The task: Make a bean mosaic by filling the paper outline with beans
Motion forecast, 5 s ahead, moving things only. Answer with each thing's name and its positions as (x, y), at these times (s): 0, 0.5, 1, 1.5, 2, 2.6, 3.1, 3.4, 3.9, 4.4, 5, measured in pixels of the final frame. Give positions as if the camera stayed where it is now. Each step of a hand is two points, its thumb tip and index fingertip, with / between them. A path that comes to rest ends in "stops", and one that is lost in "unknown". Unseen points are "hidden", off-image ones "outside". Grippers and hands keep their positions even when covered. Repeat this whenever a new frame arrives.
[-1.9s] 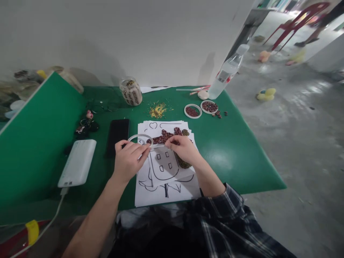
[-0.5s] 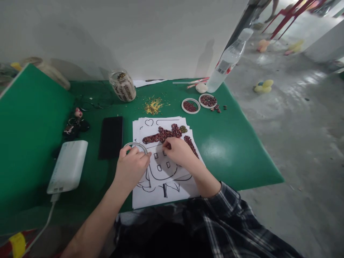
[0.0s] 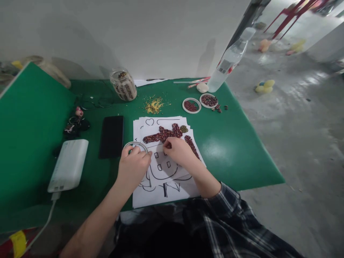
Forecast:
white tape roll: (135, 150) (135, 150) (135, 150) (135, 150) (135, 150) (133, 151) (135, 154) (134, 155) (137, 155) (136, 157) (132, 179)
left hand: (149, 155)/(152, 155) (150, 155)/(151, 158) (150, 154)/(151, 156) (149, 155)/(151, 157) (150, 155)/(150, 158) (144, 161)/(138, 166) (145, 163)/(142, 171) (144, 163)/(144, 170) (143, 167)/(145, 172) (140, 168)/(144, 176) (145, 191)/(146, 188)
right hand: (168, 149)/(167, 150) (170, 146)/(171, 145) (169, 148)/(169, 146) (168, 147)/(168, 146) (157, 150)/(158, 149) (151, 152)/(154, 152) (149, 153)/(152, 153) (150, 154)/(151, 152) (152, 153)/(150, 150) (151, 157)/(151, 147) (152, 154)/(152, 148)

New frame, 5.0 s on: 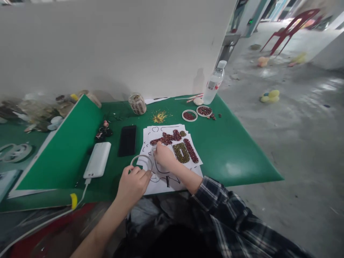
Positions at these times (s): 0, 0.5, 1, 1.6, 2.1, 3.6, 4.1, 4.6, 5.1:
white tape roll: (141, 165) (126, 176) (116, 189) (141, 188) (146, 178) (165, 167) (163, 165) (164, 166) (166, 169)
left hand: (151, 174)/(152, 174) (130, 184)/(132, 179) (110, 197)/(116, 198) (134, 189)/(143, 178) (151, 191)/(156, 177) (164, 160)/(173, 166) (163, 157)/(172, 162) (164, 155)/(172, 161) (168, 158)/(176, 165)
right hand: (157, 152)/(157, 148) (152, 152)/(155, 152) (187, 160)/(190, 157) (183, 166)/(186, 154) (151, 167)/(150, 165) (166, 147)/(164, 149) stops

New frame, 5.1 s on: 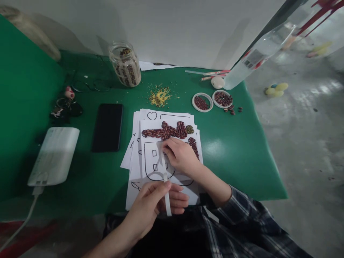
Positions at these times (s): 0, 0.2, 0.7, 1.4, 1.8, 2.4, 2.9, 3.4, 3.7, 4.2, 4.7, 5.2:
white tape roll: (167, 196) (167, 197) (170, 201) (167, 199) (168, 198) (168, 199) (167, 206) (171, 217) (171, 219) (175, 224) stops
left hand: (173, 179)/(183, 188) (173, 180)/(183, 190) (176, 184)/(185, 194) (172, 180)/(182, 191) (173, 179)/(183, 190) (172, 180)/(182, 190) (171, 179)/(188, 201) (173, 187)/(184, 201) (173, 189)/(182, 198) (176, 192)/(188, 201) (175, 192)/(186, 199) (176, 193)/(187, 198)
right hand: (165, 148)/(164, 150) (166, 149)/(164, 151) (168, 150)/(164, 152) (165, 149)/(163, 150) (164, 150)/(164, 151) (165, 148)/(165, 146) (163, 147)/(164, 147) (163, 150)/(164, 149) (161, 153)/(163, 149) (162, 155)/(164, 151) (162, 158)/(163, 151) (163, 166)/(162, 153)

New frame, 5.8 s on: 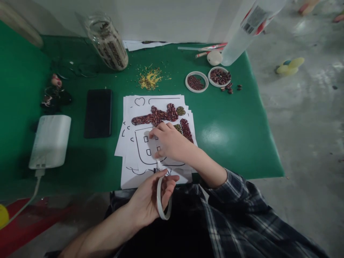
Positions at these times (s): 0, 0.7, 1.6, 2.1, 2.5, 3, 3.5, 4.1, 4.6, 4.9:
white tape roll: (163, 197) (163, 194) (166, 192) (165, 185) (191, 189) (163, 206) (153, 193) (158, 200) (158, 191) (157, 190)
left hand: (165, 172)/(175, 176) (165, 168)/(174, 176) (171, 167)/(177, 182) (175, 171)/(177, 185) (206, 203)/(204, 214) (183, 229)/(171, 235) (168, 212)/(161, 229) (166, 187)/(169, 210) (160, 166)/(164, 179) (158, 165)/(160, 176)
right hand: (155, 156)/(151, 139) (156, 158)/(157, 148) (160, 156)/(159, 157) (160, 159)/(158, 158) (158, 158)/(158, 159) (154, 155)/(157, 156) (160, 177)/(156, 174) (155, 156)/(157, 159) (153, 135)/(153, 137) (152, 134)/(152, 137)

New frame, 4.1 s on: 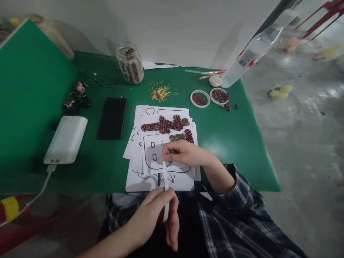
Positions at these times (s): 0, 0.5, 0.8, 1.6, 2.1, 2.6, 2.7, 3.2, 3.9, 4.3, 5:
white tape roll: (166, 200) (165, 191) (164, 191) (162, 190) (163, 189) (164, 189) (163, 189) (164, 188) stops
left hand: (173, 188)/(176, 209) (167, 169)/(171, 180) (165, 168)/(167, 177) (165, 168)/(165, 175) (164, 169)/(164, 173) (164, 170)/(165, 174) (164, 170)/(165, 173) (163, 171)/(163, 172) (165, 171)/(164, 171) stops
right hand: (164, 158)/(165, 162) (162, 140)/(161, 142) (160, 140)/(160, 142) (160, 141)/(160, 144) (160, 142)/(159, 139) (160, 138)/(159, 139) (160, 138)/(159, 139) (158, 142)/(158, 139) (158, 143)/(158, 139) (158, 144)/(158, 140) (160, 158)/(161, 158)

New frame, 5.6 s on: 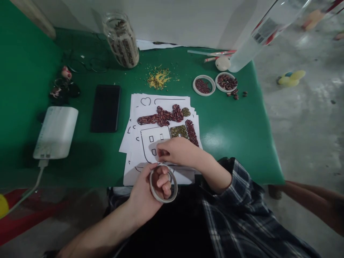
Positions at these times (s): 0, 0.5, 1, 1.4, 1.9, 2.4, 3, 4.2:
white tape roll: (163, 184) (163, 186) (166, 181) (166, 179) (169, 197) (159, 204) (156, 191) (157, 182)
left hand: (160, 166)/(163, 172) (165, 163)/(168, 176) (180, 181)/(178, 194) (184, 190)/(182, 199) (190, 218)/(183, 222) (178, 224)/(172, 232) (161, 172)/(163, 195) (161, 157)/(160, 162)
right hand: (162, 157)/(161, 157) (163, 157)/(162, 157) (162, 159)/(165, 158) (163, 159)/(165, 159) (160, 159)/(166, 161) (160, 187)/(156, 184) (160, 144)/(161, 146) (156, 134)/(155, 135)

